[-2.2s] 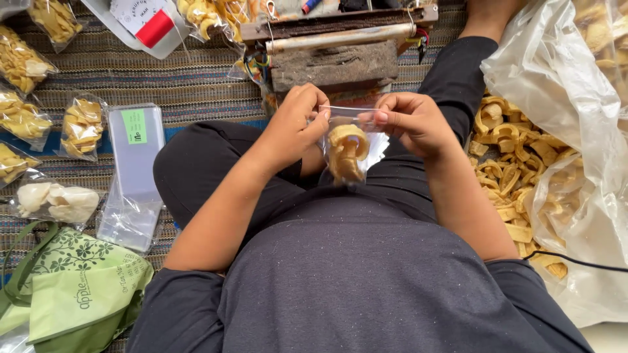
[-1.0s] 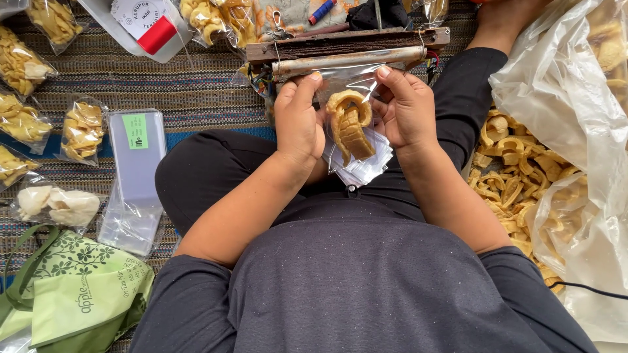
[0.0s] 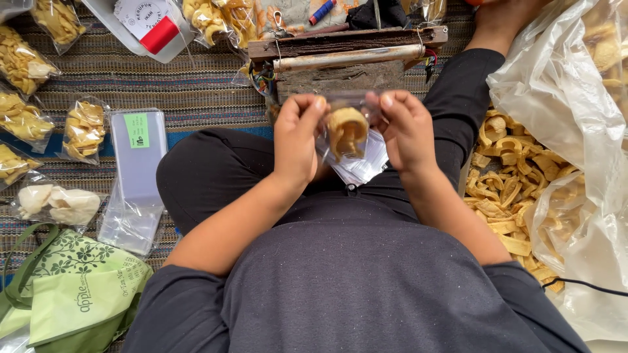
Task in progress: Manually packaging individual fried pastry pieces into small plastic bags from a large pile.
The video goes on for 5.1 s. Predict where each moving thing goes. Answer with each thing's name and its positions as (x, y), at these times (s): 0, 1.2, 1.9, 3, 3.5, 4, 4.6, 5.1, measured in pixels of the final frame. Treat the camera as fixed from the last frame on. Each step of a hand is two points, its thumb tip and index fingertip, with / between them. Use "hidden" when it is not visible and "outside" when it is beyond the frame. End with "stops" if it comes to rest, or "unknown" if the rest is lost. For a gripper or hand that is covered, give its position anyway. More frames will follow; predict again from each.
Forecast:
small clear bag filled with curled pastry: (346, 127) (339, 178) hidden hidden hidden hidden hidden hidden
small clear plastic bag: hidden hidden hidden (342, 155) (289, 173) (319, 157) (358, 149) (390, 161)
handful of curled fried pastry pieces: hidden hidden hidden hidden hidden (507, 121) (511, 130) (491, 196)
left hand: (324, 98)/(321, 100) (329, 217)/(323, 132) (329, 158)/(326, 153) (308, 172)/(314, 154) (349, 179)/(349, 159) (312, 167)/(310, 164) (338, 189)/(366, 146) (369, 195)/(413, 174)
right hand: (385, 98)/(385, 98) (371, 204)/(362, 182) (382, 165)/(387, 144) (401, 140)/(405, 136) (347, 188)/(351, 172) (491, 133)/(521, 119) (502, 144)/(520, 131) (513, 234)/(532, 184)

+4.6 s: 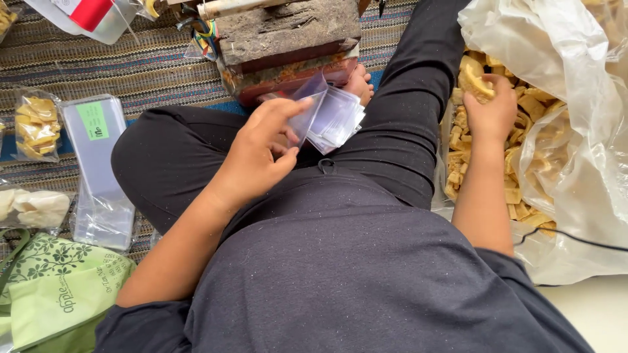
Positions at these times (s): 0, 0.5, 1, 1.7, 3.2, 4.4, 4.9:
small clear plastic bag: (304, 110) (334, 116) (302, 105) (297, 113) (319, 120) (263, 157) (277, 144)
handful of curled fried pastry pieces: (477, 80) (441, 139) (359, 124) (358, 125) (412, 115) (357, 141) (357, 138)
left hand: (291, 156)/(310, 105) (319, 156)/(357, 126) (320, 142)/(329, 98) (325, 154)/(339, 118) (321, 133)/(324, 120) (311, 143)/(329, 130) (327, 157)/(345, 134)
right hand: (469, 97)/(486, 80) (464, 174)/(479, 121) (371, 141)/(382, 114) (352, 143)/(373, 123) (386, 131)/(412, 105) (348, 166)/(359, 134) (339, 160)/(344, 131)

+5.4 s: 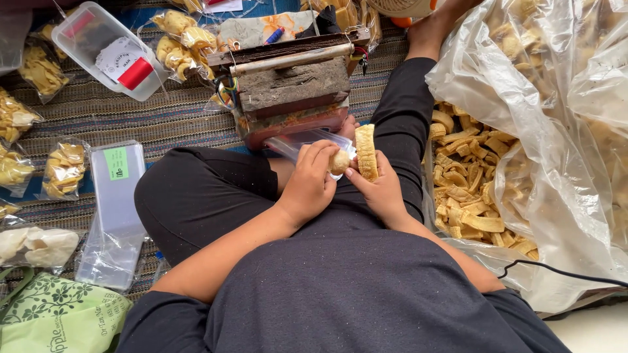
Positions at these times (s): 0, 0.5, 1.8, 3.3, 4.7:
small clear plastic bag: (304, 149) (307, 154) (322, 148) (239, 132) (316, 164)
handful of curled fried pastry pieces: (357, 156) (358, 147) (325, 146) (242, 149) (301, 171)
left hand: (325, 176)/(338, 148) (332, 182)/(350, 157) (325, 159)/(328, 127) (260, 170)/(246, 147) (298, 187)/(298, 151)
right hand: (346, 170)/(358, 158) (336, 165)/(345, 150) (346, 162)/(337, 164) (293, 201)/(301, 199) (422, 158)/(429, 143)

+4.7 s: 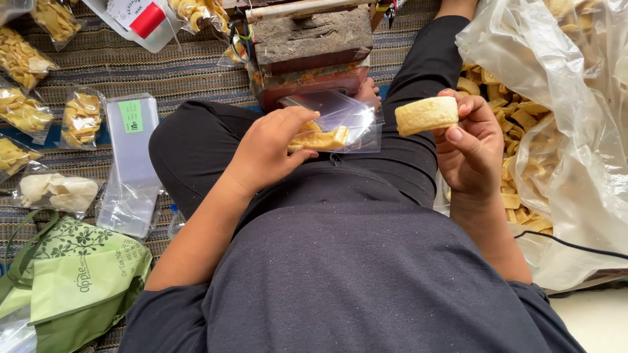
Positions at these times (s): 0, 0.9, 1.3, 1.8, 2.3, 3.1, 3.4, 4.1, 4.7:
small clear plastic bag: (336, 130) (366, 157) (375, 160) (378, 141) (367, 150) (374, 185) (360, 158) (339, 138) (325, 101)
handful of curled fried pastry pieces: (319, 137) (359, 161) (364, 165) (375, 145) (369, 153) (367, 186) (355, 159) (336, 139) (325, 104)
left hand: (314, 154)/(317, 114) (337, 185)/(344, 139) (356, 196)/(362, 146) (371, 185)/(383, 137) (369, 181)/(366, 124) (346, 189)/(341, 183) (333, 146)/(331, 155) (318, 130)/(321, 124) (304, 69)/(305, 67)
right hand: (454, 130)/(463, 114) (410, 180)/(420, 155) (443, 184)/(400, 161) (408, 157)/(431, 150) (396, 145)/(405, 139) (411, 190)/(424, 183) (404, 149)/(415, 152) (360, 133)/(365, 121) (355, 68)/(358, 73)

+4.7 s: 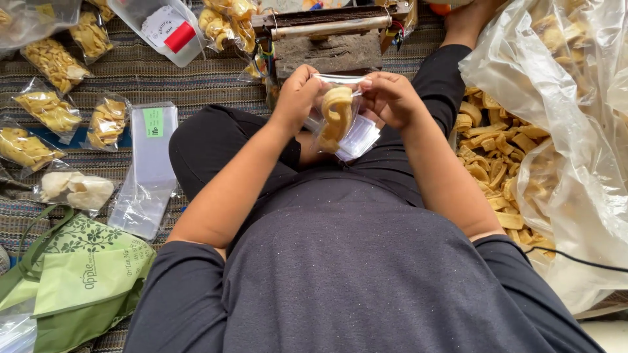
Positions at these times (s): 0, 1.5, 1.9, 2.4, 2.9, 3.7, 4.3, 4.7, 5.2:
small clear plastic bag: (335, 113) (336, 85) (337, 86) (331, 109) (312, 122) (286, 31) hidden hidden hidden
handful of curled fried pastry pieces: (335, 116) (337, 88) (338, 89) (328, 109) (309, 123) (285, 31) hidden hidden hidden
small clear plastic bag: hidden hidden hidden hidden hidden hidden (340, 136) (347, 129) (337, 153)
left hand: (318, 81)/(319, 80) (303, 45)/(305, 49) (302, 44)/(304, 51) (315, 94)/(313, 96) (286, 89)/(285, 90) (322, 136)/(325, 113) (324, 149)/(330, 138) (314, 139)/(311, 112) (340, 150)/(342, 126)
right hand: (364, 83)/(367, 87) (363, 39)/(360, 44) (363, 39)/(359, 44) (367, 89)/(372, 87) (357, 116)/(365, 119) (435, 46)/(430, 8) (348, 152)/(349, 138) (390, 121)/(382, 120) (346, 155)/(351, 151)

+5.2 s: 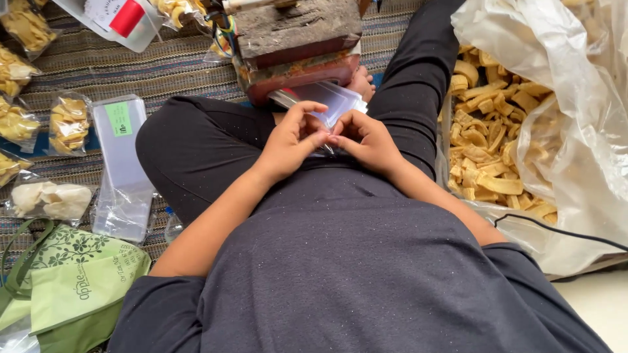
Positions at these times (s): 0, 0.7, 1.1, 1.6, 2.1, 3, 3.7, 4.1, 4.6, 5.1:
small clear plastic bag: (322, 139) (304, 115) (329, 126) (356, 132) (353, 130) (369, 125) (340, 87) (363, 107) (355, 113) (355, 121)
bunch of fried pastry strips: hidden hidden (492, 130) (485, 99) (374, 128) (356, 132) (330, 112) (342, 125) (333, 124) (338, 136)
long fried pastry strip: hidden hidden hidden hidden hidden hidden hidden (479, 64) (367, 100) (360, 120)
left hand: (324, 136)/(324, 109) (309, 121)/(318, 101) (317, 135)/(350, 107) (349, 133)/(374, 100) (350, 133)/(379, 88) (351, 148)/(359, 124) (343, 137)/(345, 95) (347, 152)/(357, 111) (345, 148)/(347, 108) (351, 147)/(358, 117)
right hand: (331, 140)/(337, 135) (456, 150)/(478, 121) (487, 133)/(492, 124) (486, 103)/(517, 87) (365, 129)/(387, 123) (364, 139)/(389, 130) (454, 157)/(464, 134) (510, 58)/(564, 35) (382, 88)/(388, 68) (366, 94)/(372, 96)

